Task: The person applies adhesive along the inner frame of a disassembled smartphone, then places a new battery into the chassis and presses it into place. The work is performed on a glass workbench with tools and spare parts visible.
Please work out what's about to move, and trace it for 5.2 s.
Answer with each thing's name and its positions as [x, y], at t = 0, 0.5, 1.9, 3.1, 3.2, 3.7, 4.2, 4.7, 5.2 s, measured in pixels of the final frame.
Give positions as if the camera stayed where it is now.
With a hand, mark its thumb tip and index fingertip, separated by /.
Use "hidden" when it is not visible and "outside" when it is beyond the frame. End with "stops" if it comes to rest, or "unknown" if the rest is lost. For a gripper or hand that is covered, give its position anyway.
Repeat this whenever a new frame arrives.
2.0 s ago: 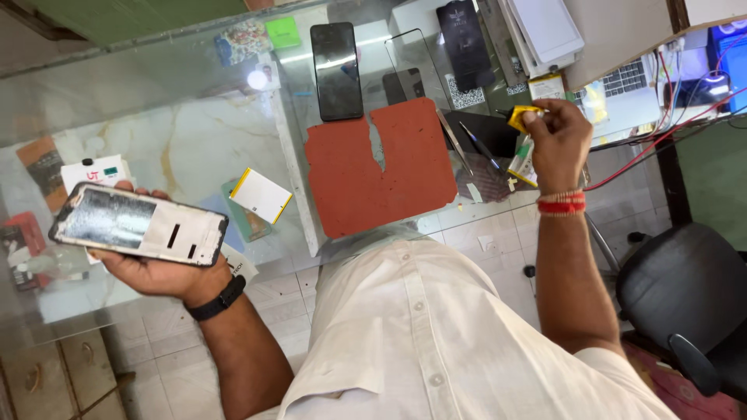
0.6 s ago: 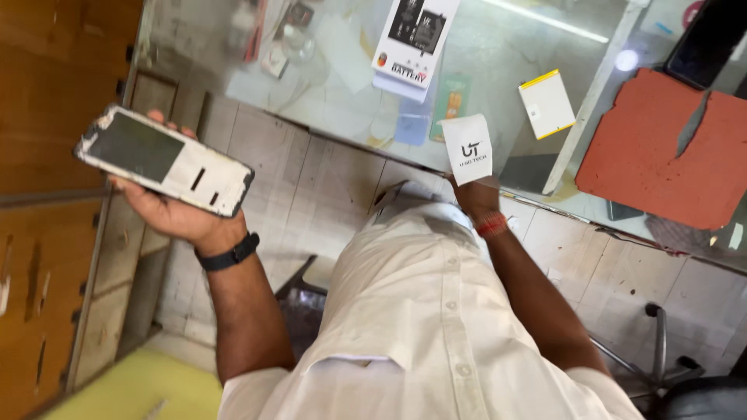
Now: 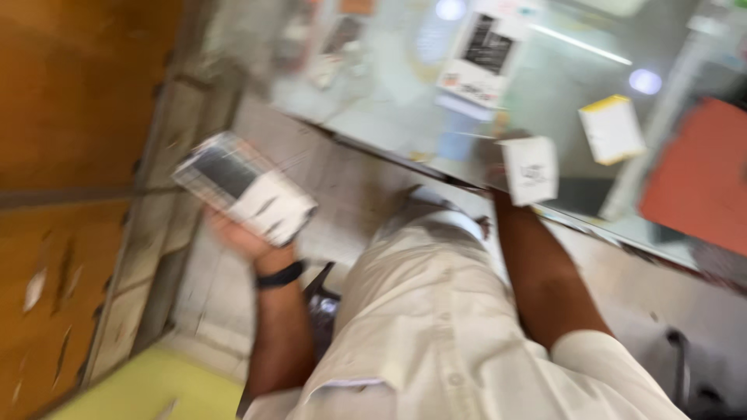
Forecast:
disassembled smartphone chassis: [245, 189] [346, 142] [513, 146] [629, 115] [603, 100] [641, 120] [630, 122] [633, 118] [629, 131]
replacement screen with green backing and orange flex cable: hidden hidden [657, 275] outside outside [728, 205] [743, 210] stops
left hand: [203, 197]/[216, 155] [302, 124]/[342, 95] [495, 108]/[553, 107] [610, 83]/[671, 68] [579, 70]/[642, 46] [624, 77]/[683, 77] [610, 86]/[665, 82] [612, 85]/[666, 75] [606, 99]/[659, 88]
right hand: [474, 128]/[482, 115] [479, 123]/[490, 105] [646, 302]/[660, 269] outside outside [740, 221]/outside [725, 264]/[746, 253] [742, 256]/outside [738, 249]/outside

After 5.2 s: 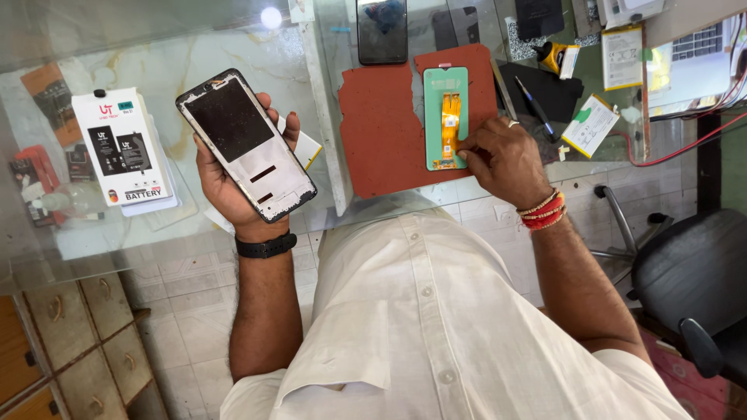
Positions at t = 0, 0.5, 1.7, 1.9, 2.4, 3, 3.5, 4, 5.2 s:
disassembled smartphone chassis: [246, 145] [239, 154] [239, 116] [253, 107] [254, 83] [298, 52] [289, 58] [291, 64] [315, 57]
replacement screen with green backing and orange flex cable: [446, 118] [449, 117] [442, 121] [443, 120] [443, 126] [445, 114] [451, 115] [454, 118] [479, 96]
left hand: [193, 139]/[231, 100] [185, 153]/[218, 109] [188, 102]/[230, 67] [203, 92]/[243, 57] [202, 72]/[246, 37] [250, 40]/[278, 13] [236, 34]/outside [241, 48]/[271, 14] [269, 26]/outside
right hand: [463, 153]/[467, 147] [468, 147]/[474, 138] [464, 93]/[466, 67] [459, 92]/[459, 68] [458, 91]/[468, 77] [427, 150]/[484, 102] [445, 151]/[488, 113] [475, 123]/[480, 121] [513, 119]/[493, 75]

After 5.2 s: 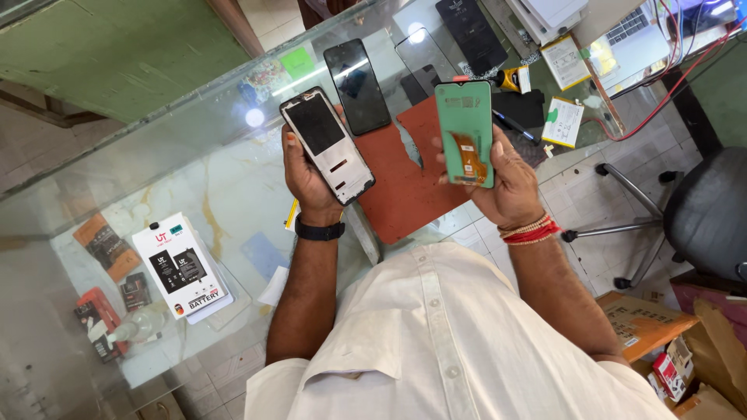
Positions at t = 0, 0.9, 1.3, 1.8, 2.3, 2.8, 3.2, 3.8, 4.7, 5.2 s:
disassembled smartphone chassis: [327, 146] [347, 145] [355, 147] [361, 145] [363, 146] [374, 152] [386, 153] [396, 154] stops
replacement screen with green backing and orange flex cable: [466, 133] [451, 120] [418, 136] [412, 142] [408, 148] [418, 151] [437, 146] [421, 144] [416, 139] [416, 136]
left hand: [287, 135]/[306, 108] [316, 138]/[325, 115] [329, 141]/[333, 118] [338, 144]/[341, 122] [342, 145]/[345, 122] [357, 148]/[358, 122] [371, 151]/[369, 125] [381, 150]/[383, 125] [382, 146]/[382, 120] [383, 144]/[383, 116]
right hand: [500, 143]/[471, 114] [447, 150]/[465, 106] [418, 163]/[441, 112] [411, 172]/[434, 119] [410, 180]/[434, 125] [417, 177]/[439, 123] [429, 169]/[452, 118] [413, 173]/[436, 111] [408, 169]/[427, 109] [408, 165]/[430, 110]

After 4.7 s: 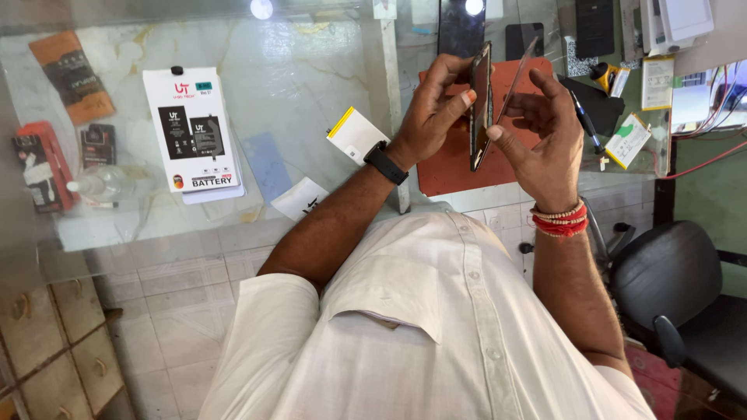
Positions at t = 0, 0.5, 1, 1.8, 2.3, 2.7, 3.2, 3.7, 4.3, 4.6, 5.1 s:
disassembled smartphone chassis: [480, 107] [482, 105] [486, 107] [486, 108] [486, 107] [479, 106] [474, 107] [462, 90] [457, 95] stops
replacement screen with green backing and orange flex cable: [508, 102] [510, 98] [503, 100] [497, 105] [492, 105] [486, 104] [478, 105] [462, 88] [457, 93] stops
left hand: [469, 94]/[477, 65] [474, 92]/[481, 61] [480, 94]/[488, 62] [483, 93]/[491, 63] [481, 91]/[486, 64] [472, 89]/[479, 62] [459, 80]/[467, 63] [421, 54]/[449, 41] [419, 56]/[454, 44] [419, 57]/[455, 45] [419, 58]/[452, 38]
right hand: [485, 130]/[535, 73] [488, 125]/[537, 76] [480, 131]/[531, 80] [479, 134]/[521, 89] [473, 134]/[515, 82] [469, 133]/[513, 80] [463, 135]/[509, 86] [464, 145]/[488, 118] [460, 142]/[467, 130] [460, 148]/[465, 134] [447, 171]/[473, 125]

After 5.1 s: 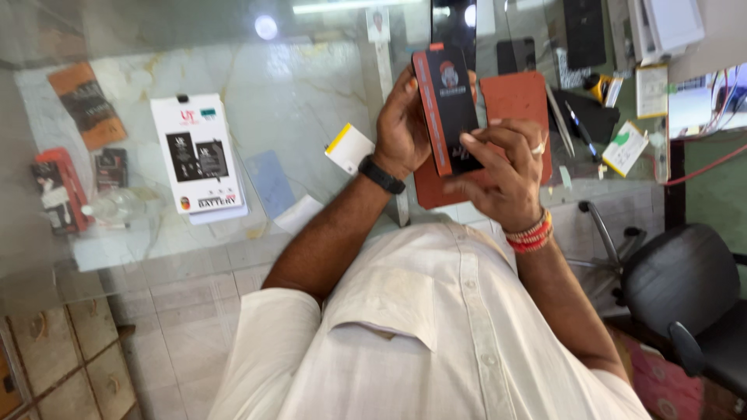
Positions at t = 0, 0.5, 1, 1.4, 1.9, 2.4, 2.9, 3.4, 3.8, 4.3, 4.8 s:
disassembled smartphone chassis: [448, 112] [456, 125] [454, 122] [459, 114] [466, 123] [471, 127] [475, 146] [497, 138] [508, 149] [495, 151] [485, 151]
replacement screen with green backing and orange flex cable: [448, 111] [456, 123] [454, 121] [460, 113] [466, 122] [471, 126] [478, 149] [498, 141] [510, 150] [498, 151] [487, 151]
left hand: [411, 78]/[443, 57] [425, 94]/[446, 69] [416, 97]/[442, 67] [422, 87]/[422, 74] [426, 96]/[426, 95] [438, 104]/[433, 100] [478, 150]/[470, 145] [468, 147]/[477, 138] [500, 153]/[492, 154] [477, 156]/[470, 159] [451, 156]/[448, 154]
right hand: [442, 185]/[465, 140] [476, 160]/[468, 146] [465, 160]/[466, 148] [484, 141]/[500, 129] [499, 142]/[507, 136] [498, 149]/[507, 141] [491, 160]/[503, 152] [531, 148]/[540, 144] [533, 165]/[541, 159] [494, 178]/[527, 156] [483, 182]/[523, 158]

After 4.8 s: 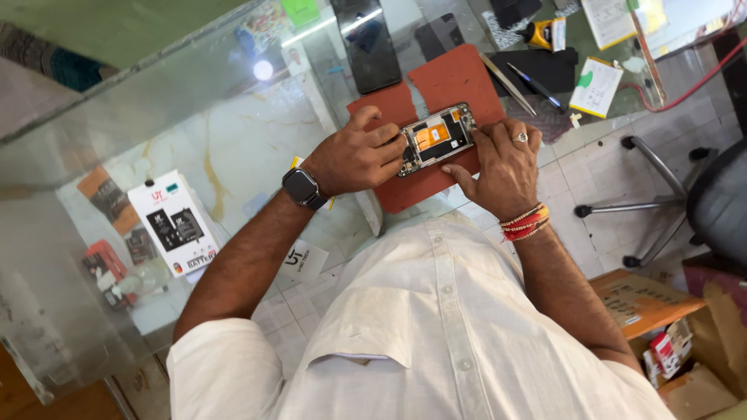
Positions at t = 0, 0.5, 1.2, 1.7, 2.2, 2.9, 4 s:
disassembled smartphone chassis: [431, 141] [427, 139] [445, 122] [443, 123] [440, 124] [433, 123] [433, 124]
replacement screen with green backing and orange flex cable: [432, 140] [428, 137] [444, 121] [443, 123] [438, 124] stops
left hand: [393, 157]/[390, 157] [389, 169]/[387, 161] [436, 159]/[427, 143] [433, 155]/[426, 140] [428, 156]/[424, 146] stops
right hand: [444, 169]/[476, 134] [440, 169]/[474, 129] [483, 145]/[488, 116] [484, 128]/[490, 119] [449, 130]/[449, 118] [449, 127]/[429, 130] [446, 131]/[425, 130]

